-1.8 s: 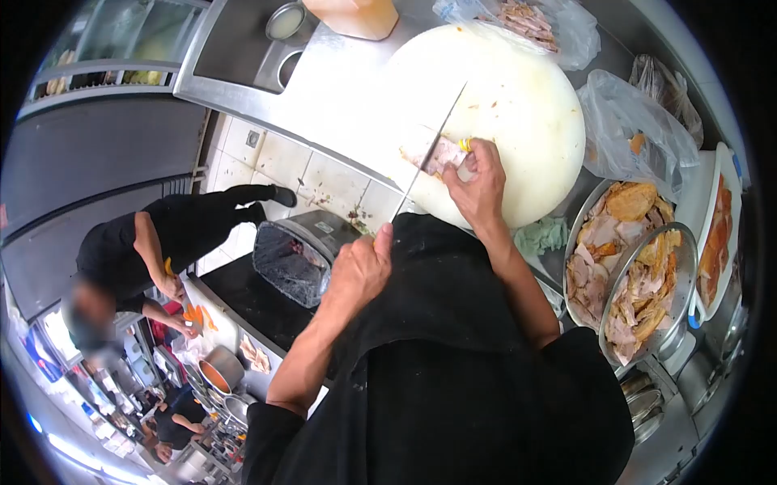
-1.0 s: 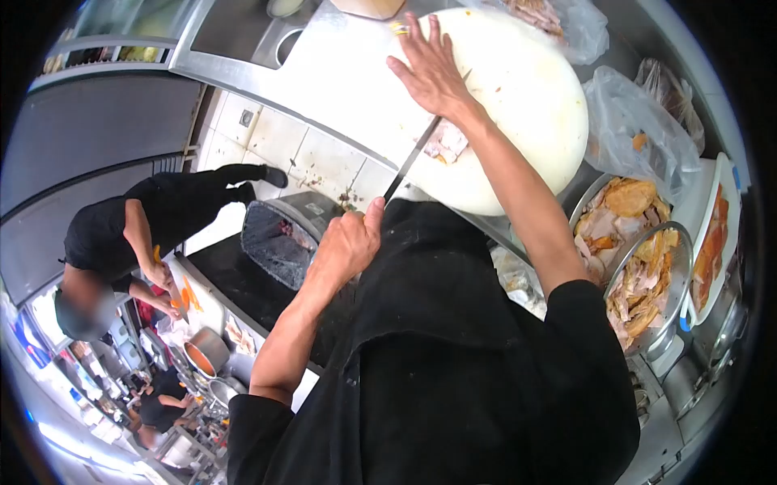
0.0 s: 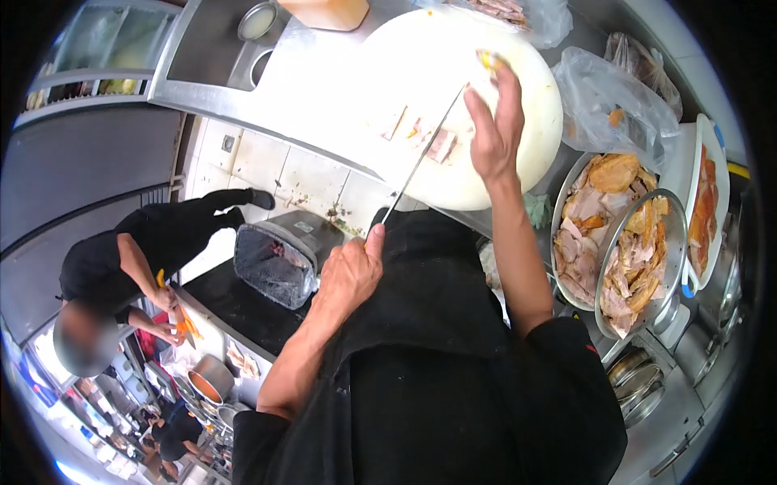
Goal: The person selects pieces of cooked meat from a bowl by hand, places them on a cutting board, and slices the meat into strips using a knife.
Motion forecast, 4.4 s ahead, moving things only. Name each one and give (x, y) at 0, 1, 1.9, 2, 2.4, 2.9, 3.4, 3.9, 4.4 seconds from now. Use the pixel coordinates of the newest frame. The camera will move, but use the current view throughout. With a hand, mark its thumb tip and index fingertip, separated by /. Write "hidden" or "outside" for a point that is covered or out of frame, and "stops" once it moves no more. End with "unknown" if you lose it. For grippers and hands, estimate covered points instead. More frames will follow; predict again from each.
long knife with yellow handle: (403, 189) (364, 166) (372, 165) (352, 165) (349, 197) (403, 183) (466, 133) (372, 140) (344, 184)
small pink piece of cooked meat: (437, 143) (400, 114) (420, 135) (420, 135) (391, 102) (466, 84) hidden hidden hidden
left hand: (375, 228)/(363, 256) (338, 218)/(336, 249) (346, 190)/(349, 243) (324, 195)/(331, 249) (319, 212)/(319, 257) (367, 192)/(361, 240) (421, 142)/(409, 197) (333, 153)/(335, 204) (309, 204)/(318, 245)
right hand: (470, 94)/(487, 59) (406, 132)/(417, 98) (417, 42)/(423, 14) (429, 101)/(448, 70) (383, 128)/(385, 103) (454, 90)/(453, 79) (610, 95)/(616, 101) (635, 280)/(660, 274) (673, 247)/(701, 243)

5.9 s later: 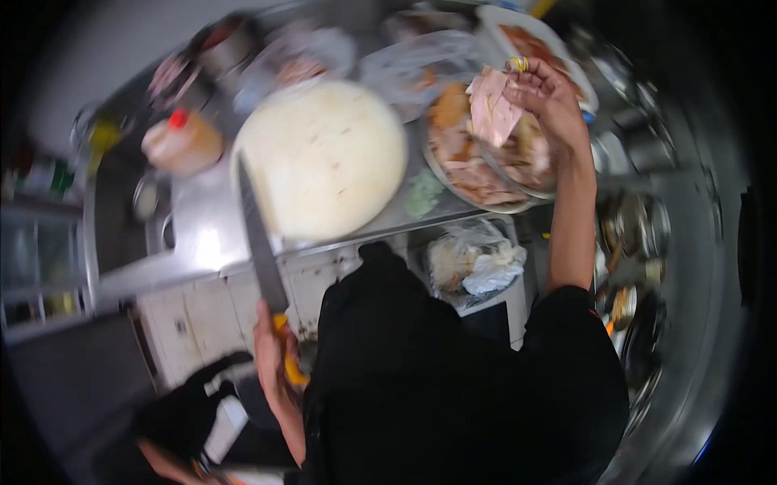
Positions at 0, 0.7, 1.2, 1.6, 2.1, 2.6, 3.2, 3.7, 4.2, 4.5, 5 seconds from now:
long knife with yellow handle: (268, 276) (301, 265) (306, 257) (317, 281) (313, 257) (312, 243) (308, 238) (304, 224) (313, 234) (279, 253) (305, 264)
flat pale pink slice of cooked meat: (493, 107) (301, 214) (300, 214) (303, 213) (306, 212) (304, 210) (303, 204) (302, 199) (300, 201) (298, 200) (291, 191)
left hand: (257, 300)/(284, 332) (307, 311)/(326, 340) (319, 296)/(324, 324) (324, 319)/(337, 351) (319, 299)/(332, 331) (317, 285)/(329, 318) (311, 278)/(324, 312) (305, 258)/(315, 292) (320, 266)/(327, 302) (269, 284)/(303, 324) (291, 290)/(318, 328)
right hand: (504, 95)/(504, 69) (301, 203)/(295, 191) (301, 202)/(298, 193) (305, 197)/(301, 188) (313, 199)/(307, 190) (315, 200)/(310, 190) (319, 195)/(316, 186) (317, 194)/(316, 186) (317, 194)/(315, 185) (317, 173)/(310, 162) (284, 199)/(282, 173)

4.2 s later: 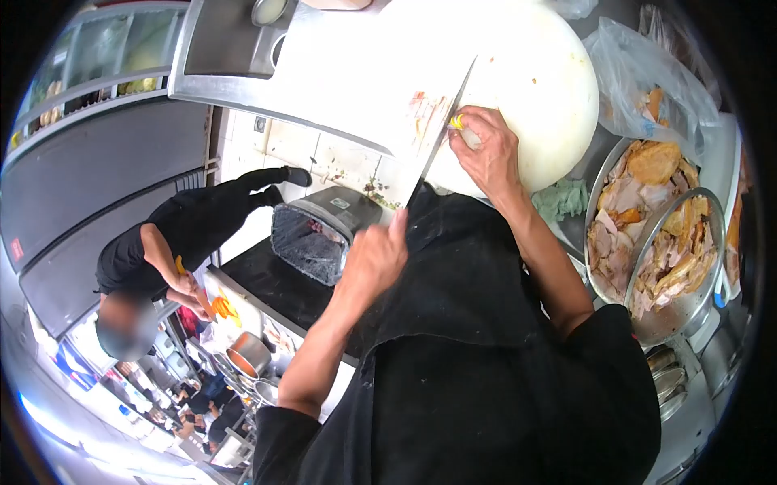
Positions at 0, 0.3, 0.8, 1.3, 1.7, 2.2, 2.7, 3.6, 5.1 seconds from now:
long knife with yellow handle: (421, 170) (369, 172) (393, 191) (447, 42) (410, 45) (385, 116) (346, 159) (357, 173) (375, 181)
flat pale pink slice of cooked meat: (431, 121) (429, 120) (429, 100) outside outside stops
chunk of cooked meat with browned skin: hidden hidden hidden hidden hidden hidden hidden (674, 256) (438, 112)
left hand: (404, 215)/(388, 243) (337, 205)/(349, 257) (361, 209)/(364, 257) (419, 41)/(424, 101) (379, 51)/(383, 103) (349, 149)/(340, 192) (319, 192)/(322, 224) (331, 208)/(332, 238) (356, 228)/(363, 260)
right hand: (455, 130)/(459, 119) (471, 105)/(471, 87) (414, 107)/(428, 80) outside outside (685, 248)/(715, 218) (686, 268)/(718, 259) (672, 277)/(702, 256) (448, 117)/(451, 89)

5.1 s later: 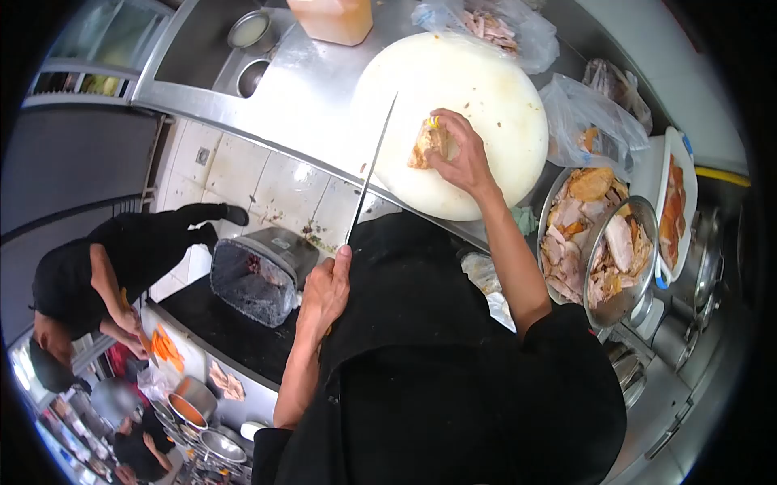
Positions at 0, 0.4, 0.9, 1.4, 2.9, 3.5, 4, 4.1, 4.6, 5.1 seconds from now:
long knife with yellow handle: (359, 204) (392, 207) (393, 209) (374, 177) (383, 166) (391, 234) (401, 181) (393, 179) (396, 200) (383, 210)
chunk of cooked meat with browned skin: (427, 143) (426, 151) (427, 152) (430, 170) (430, 170) (440, 171) (456, 180) stops
thin pale offcut of cooked meat: hidden hidden hidden (410, 133) (404, 132) hidden hidden hidden (443, 139) (433, 110)
left hand: (342, 247)/(340, 283) (374, 249)/(362, 283) (383, 256)/(364, 282) (358, 214)/(351, 256) (369, 196)/(356, 232) (371, 276)/(356, 308) (381, 208)/(369, 248) (374, 210)/(362, 253) (394, 228)/(361, 250) (362, 249)/(353, 288)
right hand: (432, 149)/(438, 125) (424, 157)/(436, 134) (425, 155)/(434, 133) (421, 141)/(429, 123) (433, 138)/(437, 129) (441, 161)/(444, 149) (458, 166)/(459, 153) (459, 156)/(462, 143) (461, 140)/(449, 135) (452, 131)/(457, 117)

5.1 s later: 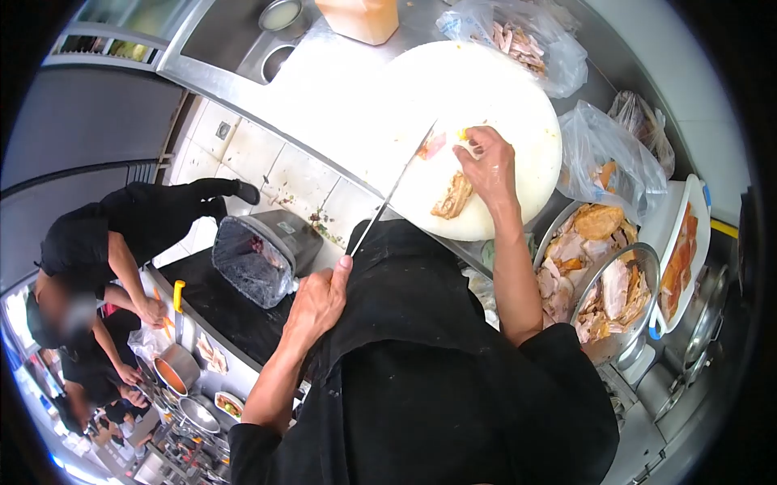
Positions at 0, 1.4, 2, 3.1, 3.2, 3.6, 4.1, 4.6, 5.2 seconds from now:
long knife with yellow handle: (375, 218) (380, 190) (385, 243) (367, 231) (382, 205) (371, 228) (392, 219) (391, 230) (396, 186)
chunk of cooked meat with browned skin: (453, 195) (448, 185) (442, 186) (442, 211) (442, 211) (442, 211) (451, 197) (438, 177) (461, 194)
left hand: (347, 255)/(336, 289) (355, 228)/(341, 260) (359, 287)/(339, 309) (342, 269)/(326, 295) (363, 244)/(339, 261) (347, 261)/(330, 290) (363, 244)/(345, 273) (363, 270)/(344, 296) (367, 221)/(354, 259)
right hand: (459, 148)/(467, 134) (448, 189)/(457, 168) (444, 177)/(455, 164) (428, 170)/(428, 161) (426, 170)/(426, 161) (426, 169)/(430, 160) (460, 211)/(468, 183) (439, 185)/(451, 162) (456, 197)/(467, 179)

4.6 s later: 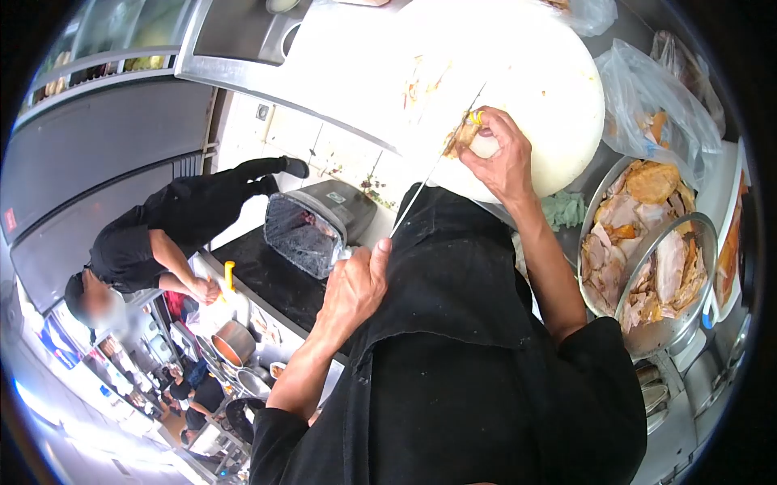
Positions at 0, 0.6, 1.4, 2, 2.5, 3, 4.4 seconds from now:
long knife with yellow handle: (414, 198) (412, 150) (399, 201) (403, 170) (407, 199) (415, 198) (411, 147)
chunk of cooked meat with browned skin: (463, 135) (491, 152) (477, 173) (473, 140) (458, 132) (457, 133) (464, 137)
left hand: (384, 242)/(370, 269) (381, 191)/(378, 230) (377, 248)/(361, 272) (376, 208)/(368, 239) (372, 247)/(358, 276) (394, 228)/(382, 262) (384, 188)/(374, 223)
right hand: (465, 144)/(475, 117) (485, 155)/(496, 134) (449, 132)/(454, 117) (477, 149)/(485, 124) (462, 128)/(468, 111) (468, 120)/(471, 108) (472, 133)/(478, 117)

